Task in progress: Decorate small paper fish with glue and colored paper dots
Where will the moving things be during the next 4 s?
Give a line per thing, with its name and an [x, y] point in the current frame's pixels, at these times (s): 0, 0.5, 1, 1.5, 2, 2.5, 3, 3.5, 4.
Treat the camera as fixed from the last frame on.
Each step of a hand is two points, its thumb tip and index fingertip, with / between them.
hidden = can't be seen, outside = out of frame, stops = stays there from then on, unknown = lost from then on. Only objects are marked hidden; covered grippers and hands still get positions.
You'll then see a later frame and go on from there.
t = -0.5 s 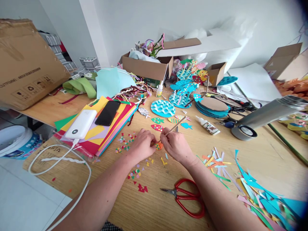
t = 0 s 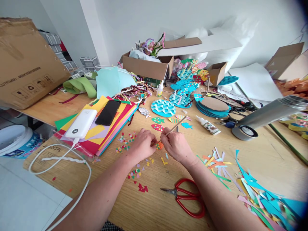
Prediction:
thin wooden stick: [172, 129] [173, 129] [180, 124] [195, 121] [184, 128] [173, 155] [173, 153] [179, 147] [184, 144]
orange paper fish with colored dots: [159, 146] [159, 146] [159, 146] [159, 146] [159, 146] [159, 146] [159, 145] [157, 136] [159, 140]
left hand: [153, 144]/[155, 145] [153, 145]/[155, 145] [153, 143]/[156, 144] [151, 136]/[155, 133] [150, 139]/[153, 139] [151, 145]/[152, 144] [150, 143]/[152, 143] [154, 133]/[155, 136] [155, 138]/[156, 141]
right hand: [163, 134]/[163, 141] [163, 135]/[164, 141] [166, 133]/[166, 141] [172, 130]/[174, 140] [171, 127]/[168, 135] [167, 141]/[160, 141] [168, 142]/[162, 142] [167, 136]/[164, 136] [163, 134]/[163, 137]

